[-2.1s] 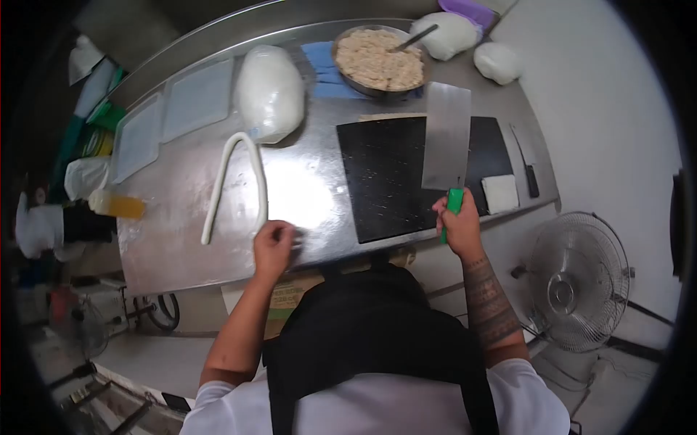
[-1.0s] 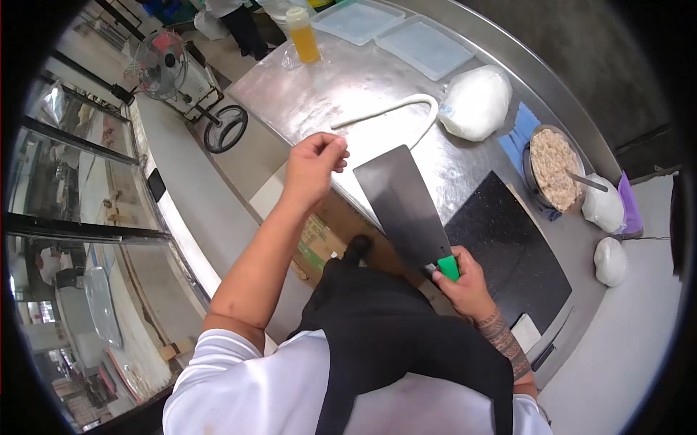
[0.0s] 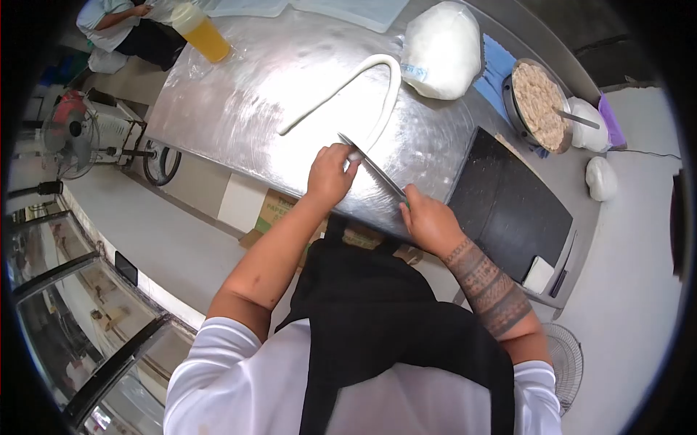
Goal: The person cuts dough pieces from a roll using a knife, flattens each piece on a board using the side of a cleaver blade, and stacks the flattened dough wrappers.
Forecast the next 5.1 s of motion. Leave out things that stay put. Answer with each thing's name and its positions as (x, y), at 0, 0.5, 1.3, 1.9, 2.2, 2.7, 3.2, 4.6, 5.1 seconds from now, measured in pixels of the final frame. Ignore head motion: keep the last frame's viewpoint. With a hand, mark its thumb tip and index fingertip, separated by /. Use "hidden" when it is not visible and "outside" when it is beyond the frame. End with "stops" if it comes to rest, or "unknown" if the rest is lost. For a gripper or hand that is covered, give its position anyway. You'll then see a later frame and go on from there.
green-handled cleaver: (374, 169) (457, 196) (476, 289) (551, 298) (516, 288) (450, 270) (483, 256) (493, 262) (496, 263)
small white dough piece: (355, 157) (367, 171) hidden hidden (484, 244) stops
left hand: (356, 163)/(350, 150) (369, 177)/(371, 164) (467, 251)/(474, 237) (480, 290)/(505, 269) (525, 247)/(530, 215) (473, 276)/(500, 270) (501, 256)/(529, 250) (501, 260)/(531, 264) (507, 262)/(535, 265)
right hand: (404, 208)/(411, 200) (458, 244)/(463, 237) (460, 309)/(458, 309) (539, 303)/(529, 302) (500, 301)/(496, 302) (444, 290)/(451, 279) (476, 275)/(484, 270) (480, 274)/(483, 269) (486, 277)/(490, 272)

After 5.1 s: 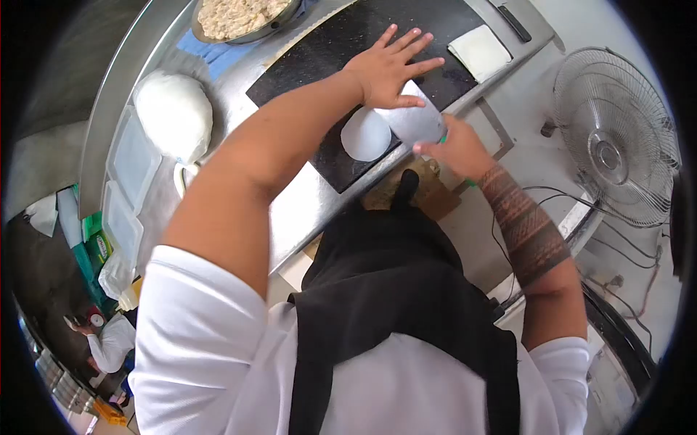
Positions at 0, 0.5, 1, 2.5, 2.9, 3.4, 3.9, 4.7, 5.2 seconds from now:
green-handled cleaver: (414, 120) (429, 122) (430, 144) (401, 188) (218, 248) (162, 261) (179, 234) (178, 230) (166, 219)
squeeze bottle of yellow oil: (133, 294) (133, 294) (133, 294) (133, 294) (133, 294) (138, 292) (141, 288) (135, 217) (136, 238)
small white dough piece: (366, 135) (366, 135) (366, 136) (277, 83) stops
left hand: (420, 104)/(444, 64) (433, 113)/(453, 74) (386, 95)/(380, 90) (266, 191)/(252, 174) (170, 280)/(166, 287) (139, 277)/(135, 289) (151, 272)/(147, 276) (159, 205)/(149, 208) (157, 220)/(150, 222)
right hand: (417, 148)/(426, 128) (429, 159)/(436, 138) (440, 169)/(446, 150) (432, 175)/(436, 168) (340, 183)/(347, 172) (275, 211)/(278, 196) (291, 197)/(297, 184) (286, 186)/(290, 178) (279, 181)/(269, 147)

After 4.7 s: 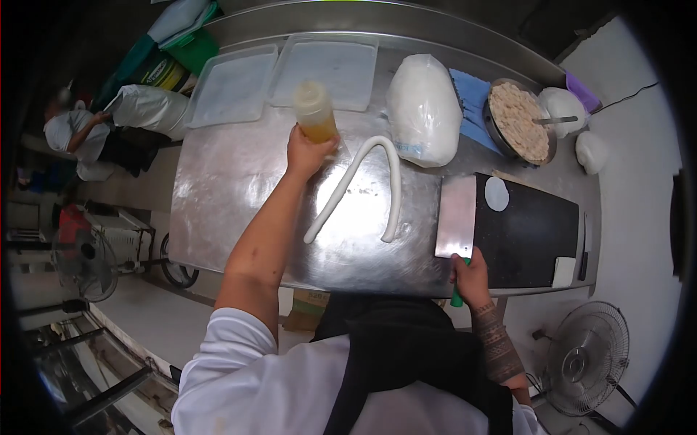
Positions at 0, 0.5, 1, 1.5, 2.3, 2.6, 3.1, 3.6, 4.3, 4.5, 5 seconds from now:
green-handled cleaver: (456, 223) (451, 202) (465, 181) (465, 181) (465, 181) (465, 181) (465, 181) (505, 170) (602, 268) (617, 306) (603, 338)
squeeze bottle of yellow oil: (315, 113) (289, 126) (293, 135) (287, 143) (287, 143) (287, 143) (287, 143) (287, 143) (291, 139) (344, 140) (541, 275)
clear plastic film: hidden hidden (361, 152) (412, 165) (443, 185) (447, 169) (453, 134) (432, 152) stops
left hand: (337, 138)/(315, 122) (318, 142)/(298, 131) (322, 149)/(304, 139) (310, 160)/(291, 149) (422, 168)/(415, 167) (416, 126)/(417, 143) (407, 122)/(412, 144) (407, 125)/(410, 137) (308, 133)/(273, 123) (355, 147)/(330, 119) (544, 288)/(539, 257)
right hand: (454, 256)/(457, 253) (451, 247)/(470, 225) (352, 155)/(365, 136) (425, 177)/(427, 178) (437, 228)/(444, 202) (427, 201)/(432, 177) (428, 163)/(430, 144) (457, 208)/(463, 206) (545, 278)/(547, 273) (564, 312)/(565, 309) (559, 347)/(559, 344)

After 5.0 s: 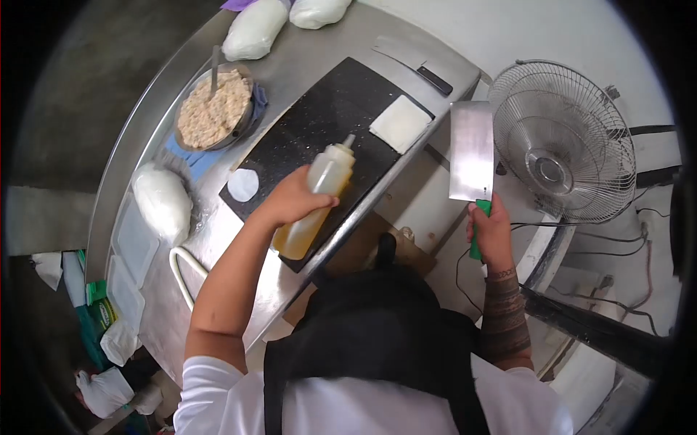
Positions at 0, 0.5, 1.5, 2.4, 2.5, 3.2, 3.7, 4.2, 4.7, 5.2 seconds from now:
green-handled cleaver: (472, 159) (524, 142) (532, 139) (239, 246) (194, 278) (145, 379) (156, 385) (191, 310) (363, 253) (408, 140)
squeeze bottle of yellow oil: (316, 198) (366, 145) (332, 158) (204, 243) (162, 273) (144, 290) stops
small white dough piece: hidden hidden hidden hidden hidden hidden (191, 354) (208, 318) (290, 248) hidden
left hand: (336, 202)/(317, 175) (391, 148)/(366, 136) (353, 161)/(334, 147) (226, 246)/(195, 225) (176, 265)/(157, 257) (198, 332)/(189, 335) (210, 336)/(206, 337) (237, 299)/(230, 293) (310, 249)/(303, 233) (363, 250)/(367, 204)
right hand: (472, 204)/(472, 197) (504, 197)/(503, 189) (508, 194)/(507, 185) (371, 220)/(370, 210) (339, 238)/(337, 226) (236, 323)/(230, 313) (221, 329)/(219, 326) (294, 282)/(297, 266) (394, 274)/(397, 270) (415, 167)/(417, 179)

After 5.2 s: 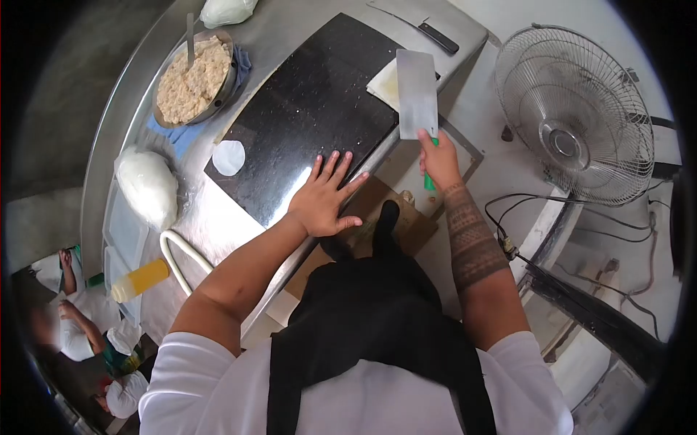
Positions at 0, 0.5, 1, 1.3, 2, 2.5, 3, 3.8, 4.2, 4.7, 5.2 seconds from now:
green-handled cleaver: (418, 102) (430, 188) (323, 226) (336, 229) (343, 205) (346, 208) (342, 214) (349, 167) (339, 146) (375, 173) (304, 225)
small white dough piece: hidden hidden hidden hidden (283, 214) (283, 214) (283, 214) (283, 214) (283, 214) (293, 202) (249, 186)
left hand: (362, 224)/(365, 172) (335, 188)/(321, 141) (325, 211)/(335, 171) (338, 214)/(350, 172) (345, 192)/(361, 152) (350, 197)/(371, 157) (344, 196)/(362, 155) (352, 145)/(362, 105) (289, 120)/(291, 104) (301, 182)/(296, 173) (241, 180)/(239, 158)
right hand: (419, 131)/(420, 143) (428, 221)/(435, 220) (333, 244)/(345, 227) (347, 246)/(363, 228) (351, 226)/(364, 210) (350, 232)/(365, 217) (345, 234)/(359, 215) (361, 190)/(374, 175) (363, 175)/(383, 173) (399, 208)/(416, 201) (329, 247)/(345, 234)

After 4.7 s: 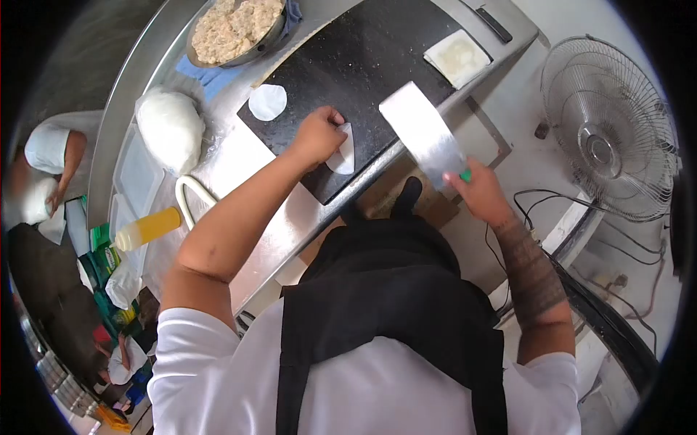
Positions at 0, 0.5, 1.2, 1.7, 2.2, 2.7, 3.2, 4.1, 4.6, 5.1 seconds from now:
green-handled cleaver: (425, 138) (343, 181) (280, 164) (185, 275) (189, 269) (401, 159) (488, 51) (378, 189) (372, 192) (368, 180)
small white dough piece: (342, 151) (309, 119) (273, 93) stops
small white dough piece: hidden hidden hidden (211, 265) (206, 277) (332, 166) hidden hidden hidden hidden
left hand: (345, 135)/(340, 126) (293, 116)/(293, 94) (208, 220)/(193, 220) (216, 262)/(209, 266) (205, 273)/(199, 273) (329, 170)/(333, 164) (397, 174)/(399, 125) (377, 176)/(389, 135) (372, 179)/(392, 138) (371, 166)/(394, 125)
right hand: (445, 177)/(461, 174) (368, 207)/(383, 196) (309, 200)/(319, 193) (208, 262)/(206, 258) (216, 261)/(215, 254) (408, 196)/(414, 196) (481, 92)/(482, 104) (392, 209)/(398, 189) (381, 214)/(387, 191) (375, 205)/(384, 186)

